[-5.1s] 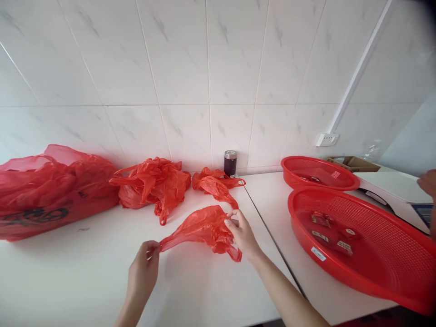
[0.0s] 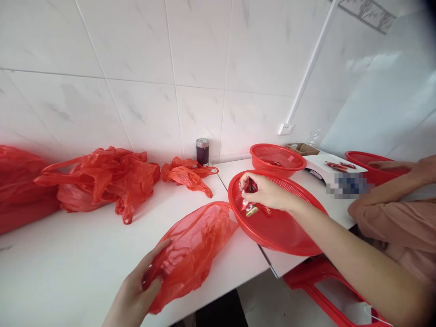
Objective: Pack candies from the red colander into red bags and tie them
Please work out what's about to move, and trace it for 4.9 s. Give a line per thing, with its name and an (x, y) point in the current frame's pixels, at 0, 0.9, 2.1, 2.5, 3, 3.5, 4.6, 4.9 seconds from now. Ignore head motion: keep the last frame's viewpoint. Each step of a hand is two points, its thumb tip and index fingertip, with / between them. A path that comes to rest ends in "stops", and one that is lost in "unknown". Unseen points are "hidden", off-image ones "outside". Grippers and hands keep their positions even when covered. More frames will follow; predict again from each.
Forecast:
small red plastic bag: (191, 253) (185, 255) (158, 293) (168, 273) (126, 278) (114, 287) (135, 281) (152, 259)
handful of wrapped candies: (250, 188) (180, 264) (152, 292) hidden hidden hidden hidden hidden
left hand: (164, 273)/(168, 242) (167, 295)/(143, 267) (79, 282)/(94, 280) (58, 254)/(78, 248) outside/(15, 212) (125, 184)/(126, 209) (139, 220)/(148, 230) (103, 270)/(115, 279)
right hand: (243, 198)/(243, 191) (258, 212)/(256, 212) (226, 291)/(198, 269) (214, 214)/(191, 192) (195, 175)/(184, 167) (89, 171)/(64, 165) (149, 216)/(153, 225) (186, 215)/(194, 220)

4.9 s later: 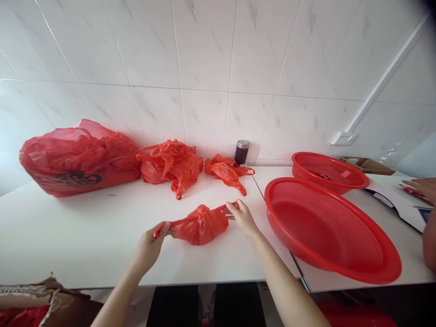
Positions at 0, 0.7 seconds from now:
small red plastic bag: (200, 225) (206, 216)
left hand: (171, 220)/(175, 230) (189, 201)/(189, 203)
right hand: (228, 200)/(233, 206) (225, 210)/(227, 208)

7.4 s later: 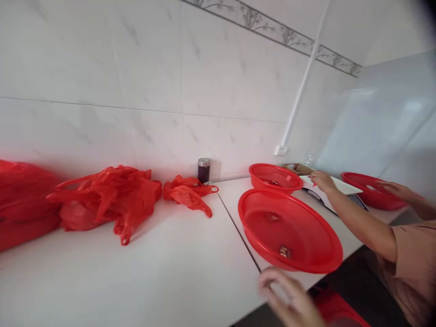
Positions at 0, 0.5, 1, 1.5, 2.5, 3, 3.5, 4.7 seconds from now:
red plastic bag: (187, 195) (187, 195) (187, 195) (187, 195) (170, 243) (178, 246) (154, 271) (149, 246)
right hand: (269, 285)/(266, 281) (311, 264)/(304, 260) (265, 275)/(257, 256) (206, 221)/(205, 213) (194, 242)/(190, 244) (187, 255)/(180, 246) (207, 258)/(194, 247) (216, 236)/(199, 219)

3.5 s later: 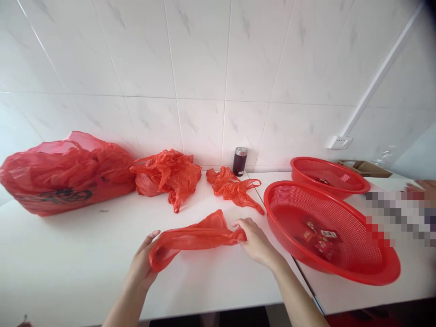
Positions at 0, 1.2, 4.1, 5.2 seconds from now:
red plastic bag: (196, 238) (194, 217) (250, 276) (206, 253)
handful of wrapped candies: (320, 240) (320, 240) (277, 189) hidden
left hand: (166, 238)/(160, 233) (145, 234)/(148, 224) (217, 258)/(213, 228) (200, 248)/(188, 220)
right hand: (245, 240)/(233, 227) (258, 222)/(241, 203) (276, 204)/(272, 197) (274, 234)/(269, 229)

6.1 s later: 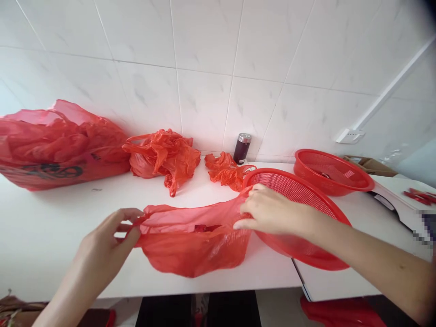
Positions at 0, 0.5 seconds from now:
left hand: (139, 221)/(142, 215) (122, 198)/(140, 197)
right hand: (232, 229)/(254, 227) (265, 163)/(256, 164)

